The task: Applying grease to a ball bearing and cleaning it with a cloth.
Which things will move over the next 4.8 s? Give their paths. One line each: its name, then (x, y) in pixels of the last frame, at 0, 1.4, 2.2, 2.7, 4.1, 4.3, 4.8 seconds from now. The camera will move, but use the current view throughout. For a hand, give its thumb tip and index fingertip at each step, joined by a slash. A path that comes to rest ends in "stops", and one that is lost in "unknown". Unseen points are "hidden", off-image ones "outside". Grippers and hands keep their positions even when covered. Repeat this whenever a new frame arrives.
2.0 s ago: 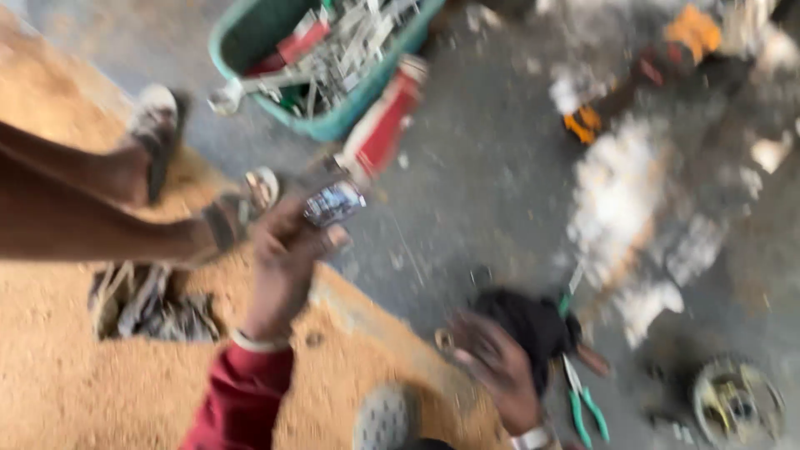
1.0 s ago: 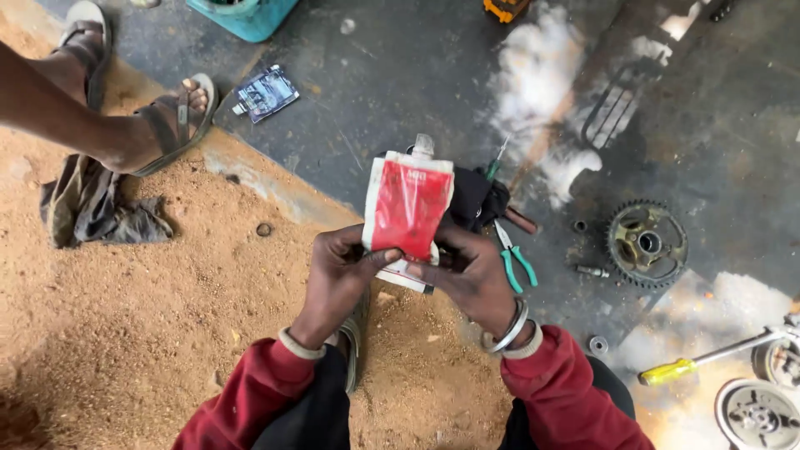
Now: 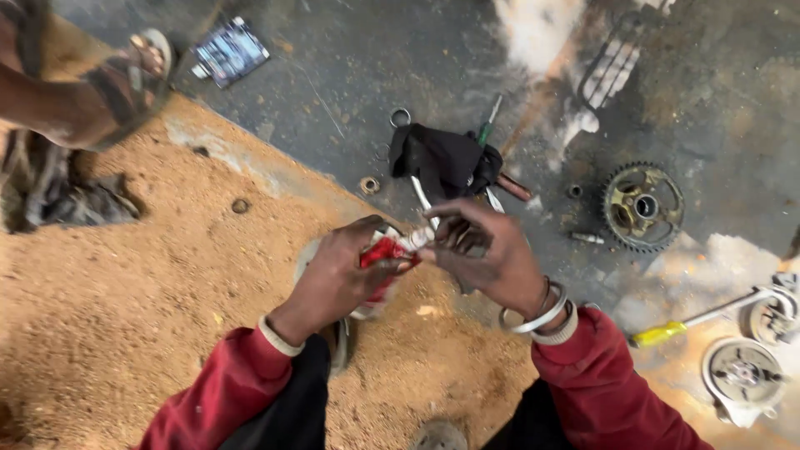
red and white grease pouch: (381, 265) (387, 292) (384, 282) (384, 280) (404, 280) (401, 271) (411, 275)
small white pouch cap: (424, 235) (442, 248) (439, 276) (445, 280) (443, 283) (442, 265) (447, 274)
left hand: (404, 264)/(394, 249) (407, 286)/(405, 284) (404, 278)/(405, 271) (407, 284)/(408, 278) (421, 292)/(412, 280) (423, 284)/(413, 271) (426, 280)/(424, 269)
right hand: (417, 263)/(419, 241) (447, 251)/(434, 237) (441, 285)/(420, 241) (450, 284)/(427, 247) (437, 266)/(445, 200) (441, 258)/(459, 189) (449, 257)/(461, 200)

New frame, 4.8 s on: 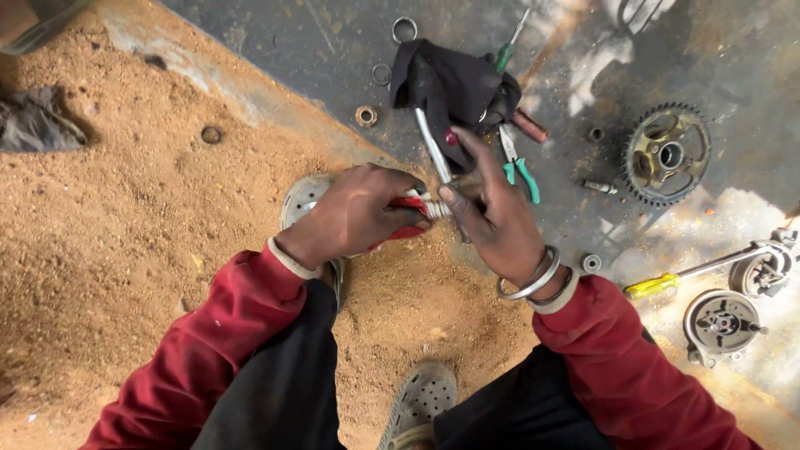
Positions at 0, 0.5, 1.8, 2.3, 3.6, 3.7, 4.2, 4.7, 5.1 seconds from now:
red and white grease pouch: (402, 217) (363, 8) stops
small white pouch cap: (441, 209) hidden outside hidden hidden hidden hidden hidden hidden
steel ball bearing: hidden hidden (494, 109) (495, 182) (494, 177) (493, 175) (484, 156) (492, 166) (497, 172)
left hand: (417, 214)/(415, 201) (450, 90)/(460, 71) (483, 122)/(499, 89) (473, 212)/(501, 145) (472, 202)/(498, 143) (473, 200)/(498, 142) (469, 189)/(484, 124) (476, 197)/(494, 128) (481, 203)/(503, 138)
right hand: (446, 191)/(467, 120) (632, 137)/(656, 83) (580, 206)/(607, 142) (509, 244)/(548, 165) (493, 233)/(525, 165) (493, 233)/(524, 164) (490, 241)/(511, 173) (498, 222)/(538, 153) (479, 218)/(525, 154)

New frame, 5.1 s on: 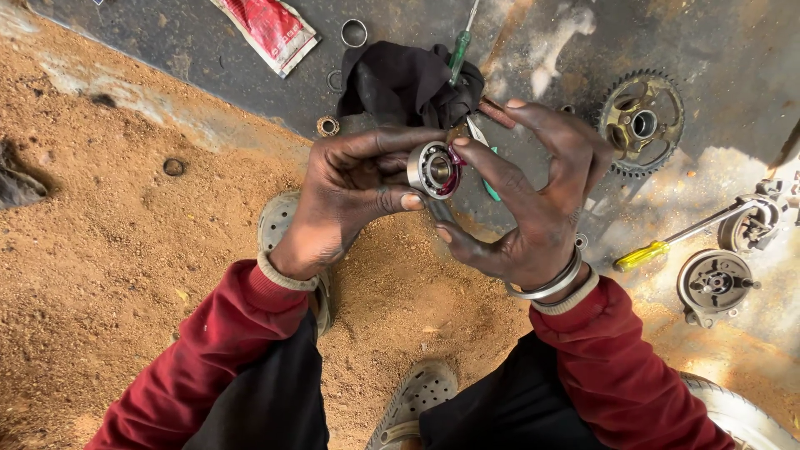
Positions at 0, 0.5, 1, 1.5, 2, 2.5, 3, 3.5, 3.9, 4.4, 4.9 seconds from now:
steel ball bearing: (434, 170) (432, 156) (436, 170) (438, 170) (429, 153) (433, 163) (432, 156) (418, 147) (424, 153) (421, 148) (427, 152)
left hand: (422, 202)/(435, 134) (425, 189)/(431, 124) (422, 201)/(422, 134) (423, 202)/(422, 146) (417, 186)/(414, 123) (424, 196)/(417, 138) (432, 193)/(416, 137) (426, 179)/(405, 127) (423, 189)/(400, 137) stops
right hand: (431, 216)/(465, 147) (457, 229)/(470, 173) (456, 230)/(475, 149) (444, 236)/(460, 149) (484, 233)/(474, 169) (436, 224)/(460, 141) (428, 234)/(453, 138) (424, 258)/(438, 152) (492, 219)/(457, 147) (451, 248)/(437, 161) (461, 239)/(449, 149)

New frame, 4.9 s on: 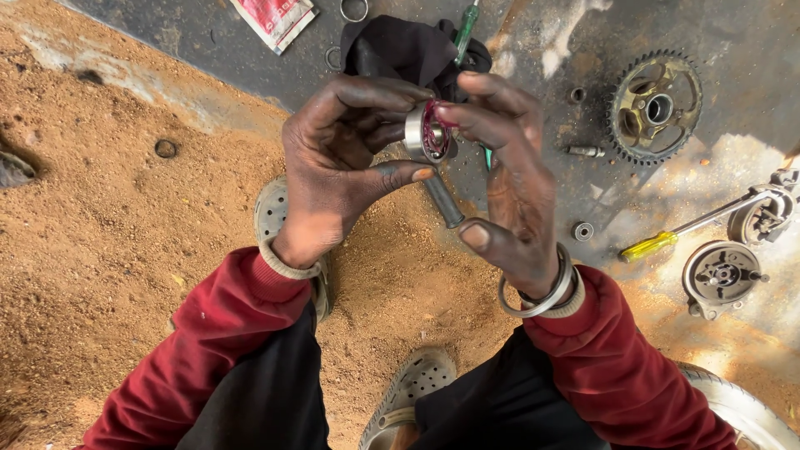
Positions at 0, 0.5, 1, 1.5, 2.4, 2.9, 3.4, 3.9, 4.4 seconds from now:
steel ball bearing: (430, 131) (429, 140) (428, 135) (427, 139) (411, 124) (415, 132) (408, 126) (414, 128) (420, 140)
left hand: (426, 173)/(402, 115) (426, 180)/(409, 118) (420, 179)/(404, 116) (425, 182)/(406, 116) (413, 168)/(386, 105) (414, 174)/(392, 110) (410, 169)/(385, 109) (407, 172)/(387, 108) (419, 179)/(404, 119)
right hand: (466, 229)/(454, 128) (428, 227)/(453, 102) (467, 250)/(436, 132) (413, 226)/(444, 109) (472, 256)/(436, 136) (445, 260)/(423, 139) (437, 264)/(437, 152) (442, 274)/(441, 152) (428, 271)/(432, 142)

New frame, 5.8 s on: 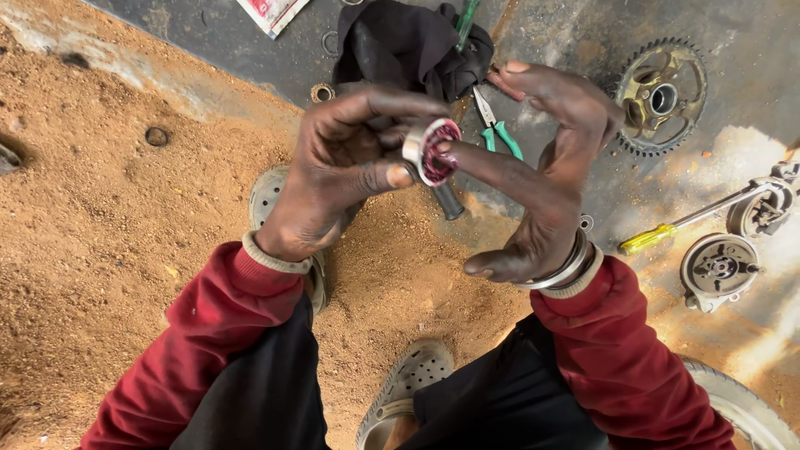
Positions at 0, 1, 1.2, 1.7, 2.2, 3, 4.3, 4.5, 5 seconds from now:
steel ball bearing: (431, 151) (429, 129) (428, 133) (413, 118) (423, 129) (402, 101) (418, 125) (432, 138) (433, 137)
left hand: (411, 183)/(423, 120) (415, 172)/(412, 102) (416, 170)/(414, 104) (400, 147)/(401, 99) (415, 161)/(412, 98) (402, 147)/(375, 78) (416, 157)/(410, 100) (422, 171)/(415, 103) (427, 182)/(379, 63)
right hand: (465, 269)/(453, 148) (425, 256)/(449, 115) (431, 260)/(443, 119) (419, 263)/(438, 136) (415, 247)/(437, 114) (545, 238)/(429, 152) (377, 278)/(433, 102) (442, 241)/(459, 75) (520, 233)/(464, 106)

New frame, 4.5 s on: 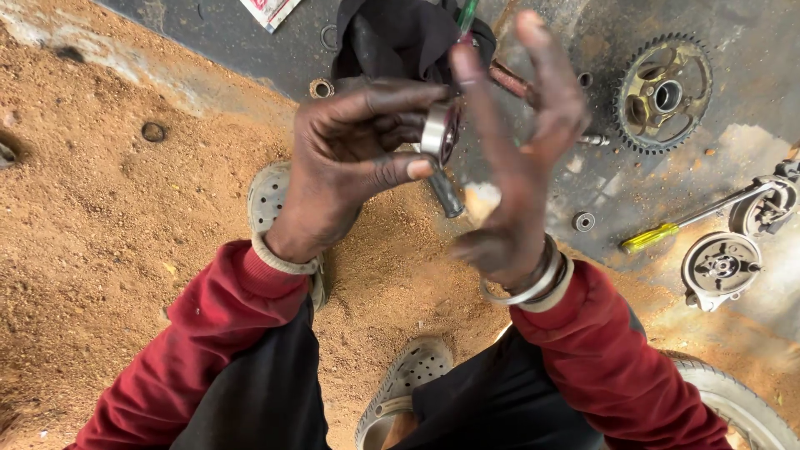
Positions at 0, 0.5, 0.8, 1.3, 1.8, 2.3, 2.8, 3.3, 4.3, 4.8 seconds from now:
red and white grease pouch: (270, 11) (270, 11) (270, 11) (270, 11) (270, 11) (270, 11) (270, 11) (270, 11) (238, 33) (224, 43)
steel ball bearing: (440, 132) (439, 132) (439, 141) (439, 140) (445, 158) (435, 134) (429, 113) (328, 92) (289, 65) (289, 65)
left hand: (428, 167)/(422, 96) (433, 178)/(386, 53) (431, 182)/(399, 69) (427, 173)/(423, 113) (428, 183)/(430, 125) (425, 177)/(415, 110) (425, 150)/(408, 88) (333, 111)/(313, 72) unknown
right hand: (449, 240)/(469, 68) (530, 234)/(473, 99) (520, 240)/(461, 108) (474, 261)/(470, 139) (450, 257)/(455, 113) (566, 246)/(468, 144) (496, 209)/(457, 145) (410, 144)/(422, 73) (426, 141)/(446, 67) (425, 119)/(466, 19)

